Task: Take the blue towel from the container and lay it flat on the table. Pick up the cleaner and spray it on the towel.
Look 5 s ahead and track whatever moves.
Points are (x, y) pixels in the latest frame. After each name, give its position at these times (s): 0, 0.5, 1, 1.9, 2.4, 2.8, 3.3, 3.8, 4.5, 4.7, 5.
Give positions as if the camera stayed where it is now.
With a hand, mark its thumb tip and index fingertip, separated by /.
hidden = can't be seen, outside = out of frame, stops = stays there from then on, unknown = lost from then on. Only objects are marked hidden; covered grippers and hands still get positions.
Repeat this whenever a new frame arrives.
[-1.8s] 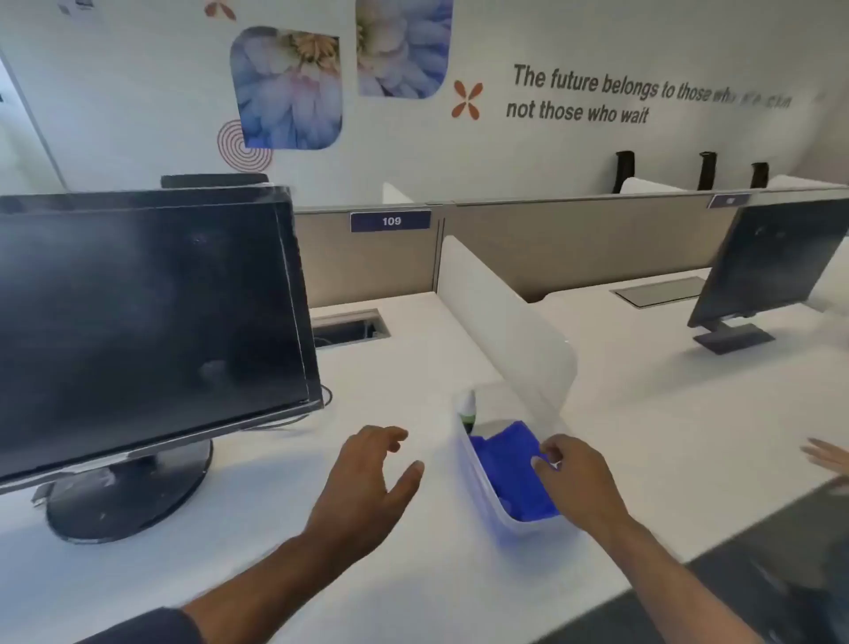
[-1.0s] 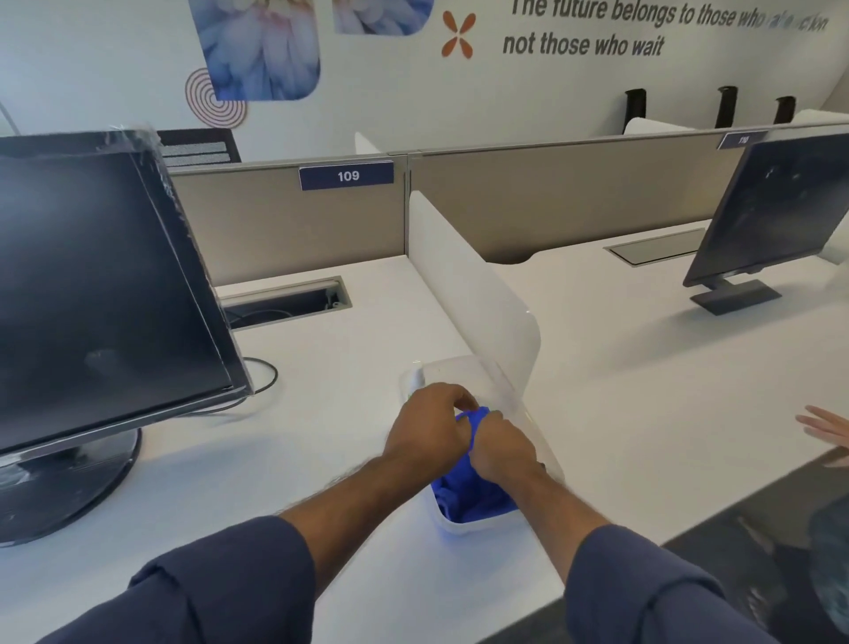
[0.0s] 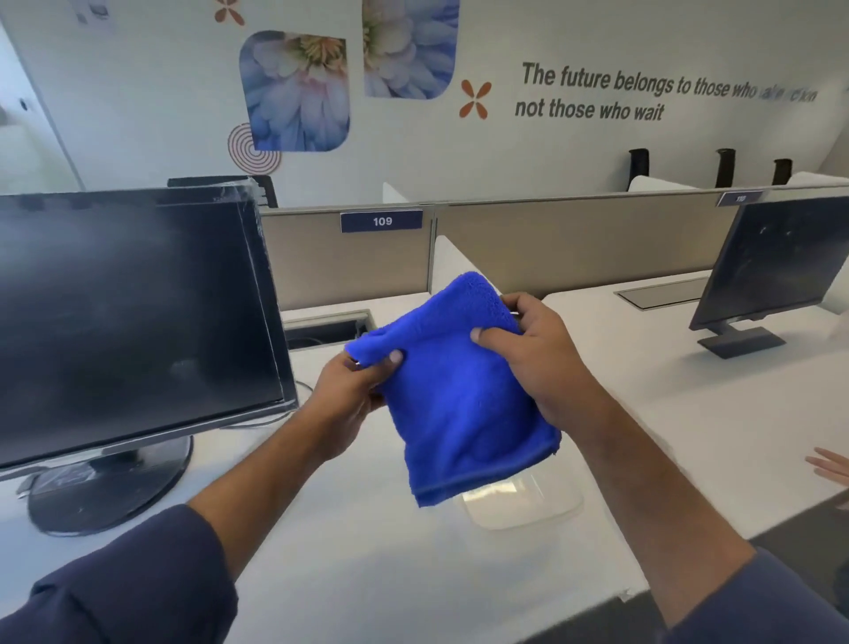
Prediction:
blue towel: (463, 392) (346, 516) (355, 564) (353, 580) (339, 563) (307, 563) (311, 588) (323, 590) stops
small white spray bottle with green label: (444, 413) (444, 413) (444, 413) (444, 413) (444, 413) (444, 413) (444, 413) (444, 413) (443, 416) (444, 415) (429, 400)
left hand: (404, 356)/(406, 345) (288, 470)/(283, 468) (301, 567)/(278, 527) (382, 548)/(353, 497) (291, 505)/(291, 502) (178, 540)/(179, 534) (241, 536)/(245, 524) (298, 568)/(271, 516) (305, 543)/(284, 497) (319, 512)/(302, 474) (351, 454)/(340, 424)
right hand: (472, 331)/(480, 313) (365, 476)/(384, 439) (385, 524)/(411, 501) (361, 501)/(378, 512) (384, 510)/(368, 497) (369, 554)/(375, 503) (337, 544)/(360, 496) (358, 500)/(370, 473) (437, 397)/(443, 401) (440, 393)/(444, 399) (421, 372)/(433, 364)

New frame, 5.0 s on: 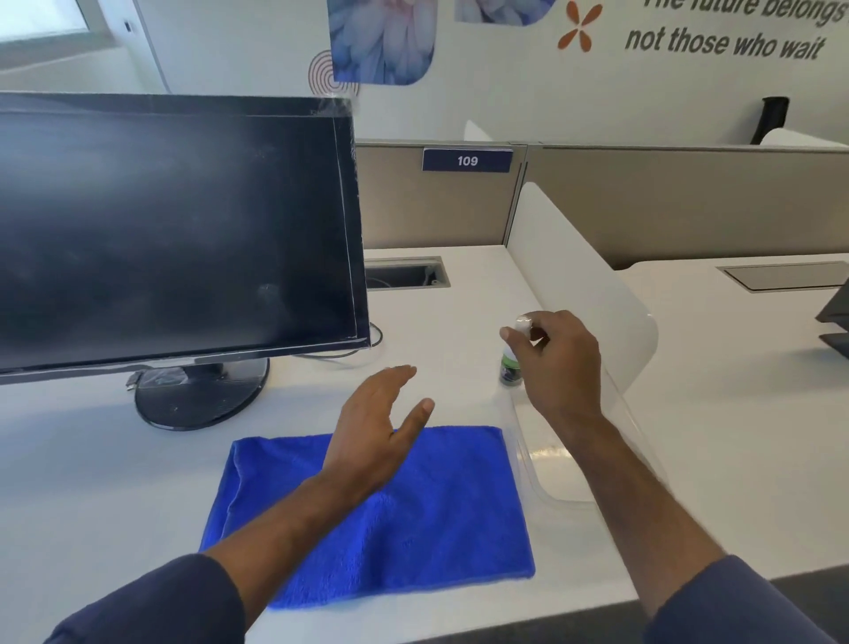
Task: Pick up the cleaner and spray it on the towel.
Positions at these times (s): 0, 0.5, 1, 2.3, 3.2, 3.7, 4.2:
small white spray bottle with green label: (513, 357) (378, 430) (287, 445) (291, 485) (371, 486) (436, 482) (471, 471)
small clear bottle cap: hidden (397, 371) (270, 375) (280, 408) (310, 413) (365, 405) (406, 400)
left hand: (428, 399)/(416, 368) (392, 419)/(391, 388) (281, 418)/(295, 406) (274, 398)/(309, 401) (304, 390)/(319, 404) (376, 397)/(366, 408) (426, 408)/(412, 398)
right hand: (509, 326)/(522, 320) (375, 380)/(388, 379) (276, 431)/(272, 411) (275, 417)/(259, 452) (370, 432)/(360, 406) (420, 440)/(422, 409) (458, 446)/(460, 406)

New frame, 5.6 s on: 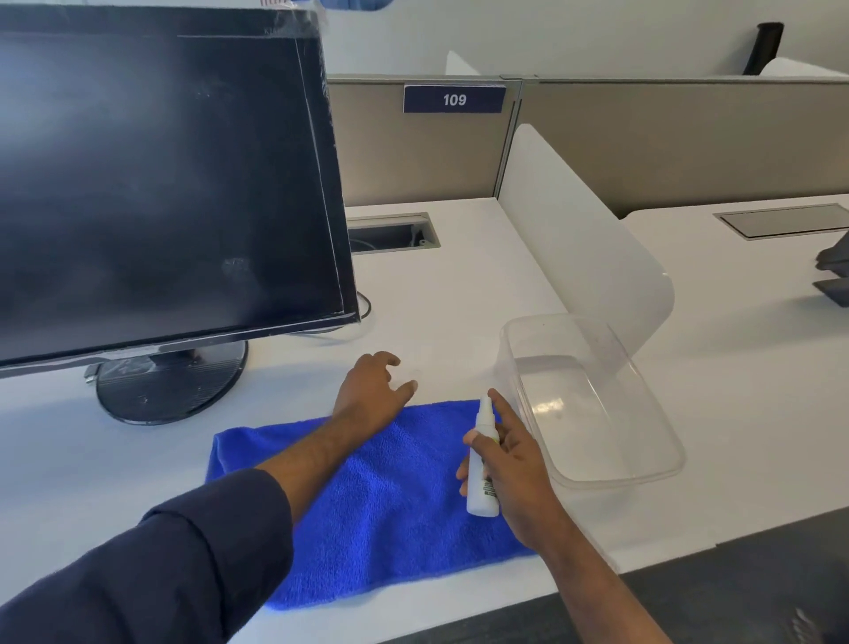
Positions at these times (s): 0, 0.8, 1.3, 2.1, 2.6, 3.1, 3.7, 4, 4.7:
small white spray bottle with green label: (483, 462) (428, 517) (439, 520) (324, 640) (396, 619) (453, 575) (384, 529) (401, 485) (410, 371)
small clear bottle cap: (394, 373) (411, 384) stops
left hand: (414, 382)/(397, 363) (275, 520)/(254, 462) (265, 518)/(252, 463) (256, 510)/(250, 463) stops
right hand: (466, 433)/(485, 387) (460, 477)/(462, 423) (495, 470)/(497, 412) (424, 530)/(403, 467) (470, 530)/(461, 465) (514, 507)/(510, 447) (453, 467)/(448, 410) (454, 413)/(470, 376) (436, 351)/(452, 329)

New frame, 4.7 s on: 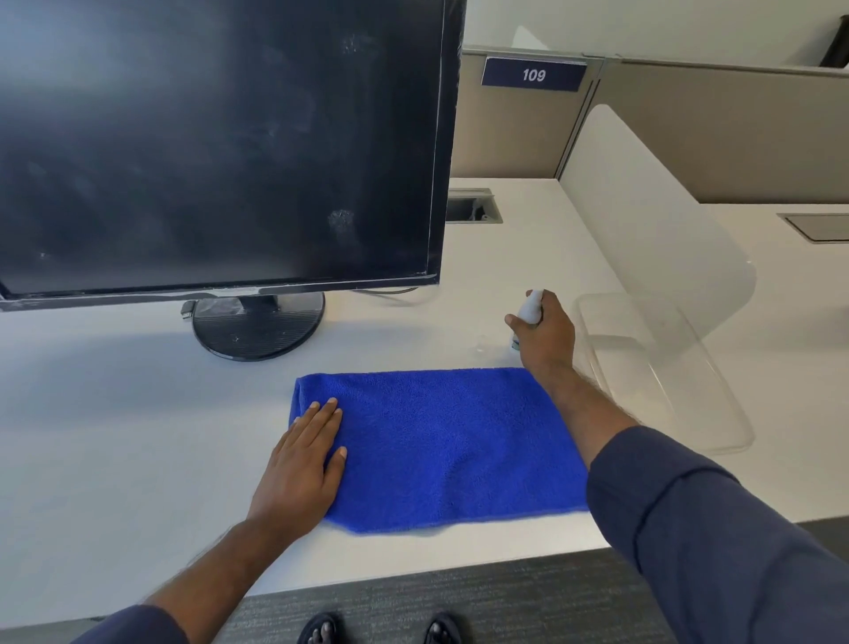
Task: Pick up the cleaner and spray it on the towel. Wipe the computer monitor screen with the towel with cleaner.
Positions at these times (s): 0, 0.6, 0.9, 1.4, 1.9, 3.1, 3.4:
blue towel: (438, 447) (438, 447) (438, 447) (438, 447) (444, 456) (434, 374) (444, 351)
left hand: (341, 442)/(334, 402) (342, 443)/(335, 403) (346, 443)/(338, 403) (414, 402)/(412, 374) (436, 392)/(421, 385) (377, 296)/(387, 304) (366, 295)/(355, 245)
right hand: (510, 317)/(526, 298) (502, 321)/(519, 315) (493, 342)/(537, 314) (489, 438)/(497, 447) (458, 496)/(489, 532) (487, 390)/(488, 370) (501, 348)/(521, 355)

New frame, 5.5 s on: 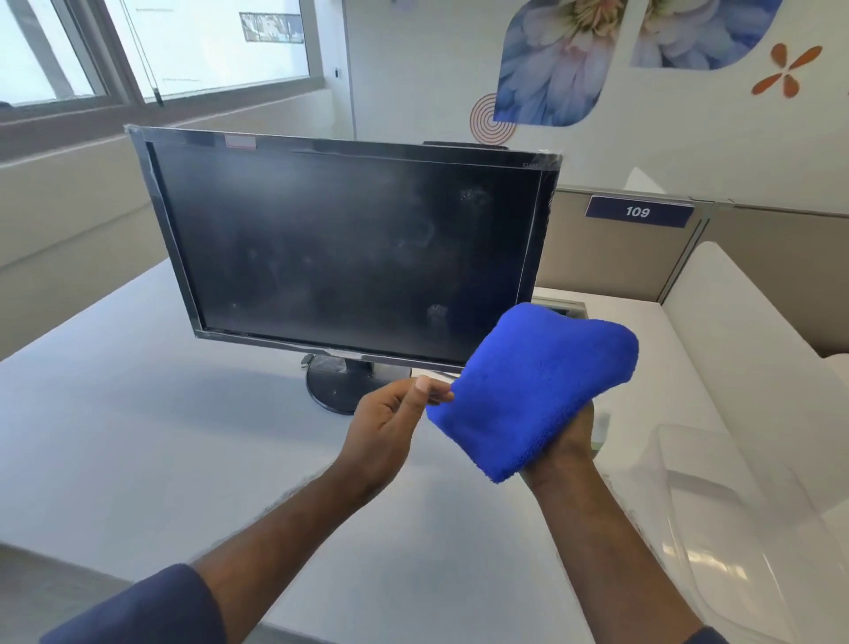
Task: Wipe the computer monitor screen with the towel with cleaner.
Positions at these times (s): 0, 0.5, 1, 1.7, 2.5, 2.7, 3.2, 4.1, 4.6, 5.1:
blue towel: hidden (507, 319) (398, 256) (321, 209) (288, 189) (247, 193) (219, 196) (214, 202) (218, 235) (226, 222)
left hand: (424, 375)/(449, 394) (267, 289)/(288, 287) (119, 179)/(132, 185) (119, 144)/(181, 170) (132, 156)/(177, 171) (140, 160)/(184, 178) (150, 161)/(182, 164) (153, 166)/(180, 168) (146, 163)/(185, 177) (146, 164)/(193, 181)

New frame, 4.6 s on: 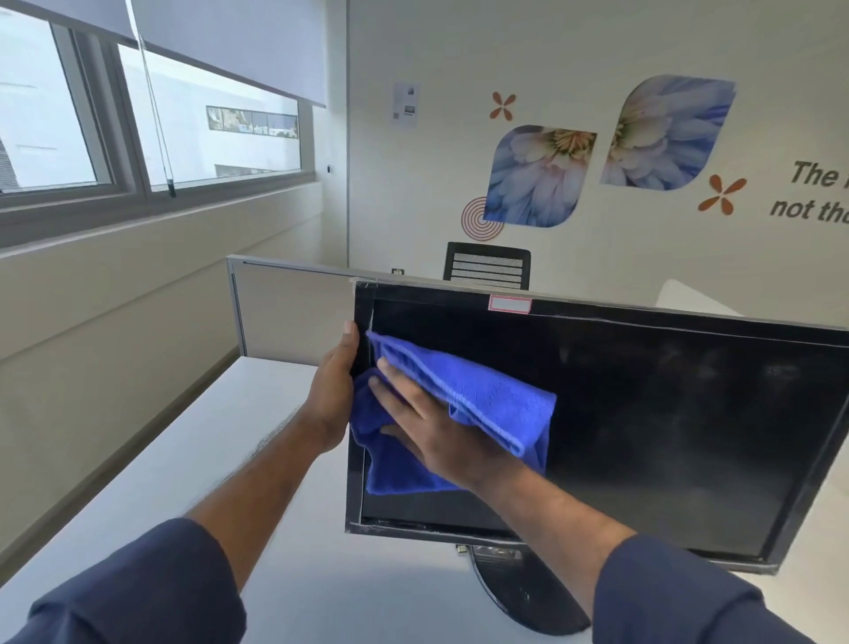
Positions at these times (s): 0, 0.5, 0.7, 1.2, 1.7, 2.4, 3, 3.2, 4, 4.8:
blue towel: (451, 416) (460, 398) (461, 400) (450, 408) (415, 487) (432, 547) (439, 556) (448, 531) (451, 522) (527, 559)
left hand: (349, 320)/(396, 336) (347, 321)/(395, 337) (349, 321)/(397, 345) (355, 321)/(392, 341) (351, 323)/(385, 338) (349, 398)/(390, 407) stops
right hand: (391, 409)/(384, 367) (431, 372)/(445, 330) (415, 400)/(438, 328) (406, 390)/(417, 331) (397, 477)/(379, 426) (426, 556)/(394, 507) (437, 561)/(405, 508) (441, 527)/(426, 476) (458, 531)/(414, 493) (534, 567)/(488, 512)

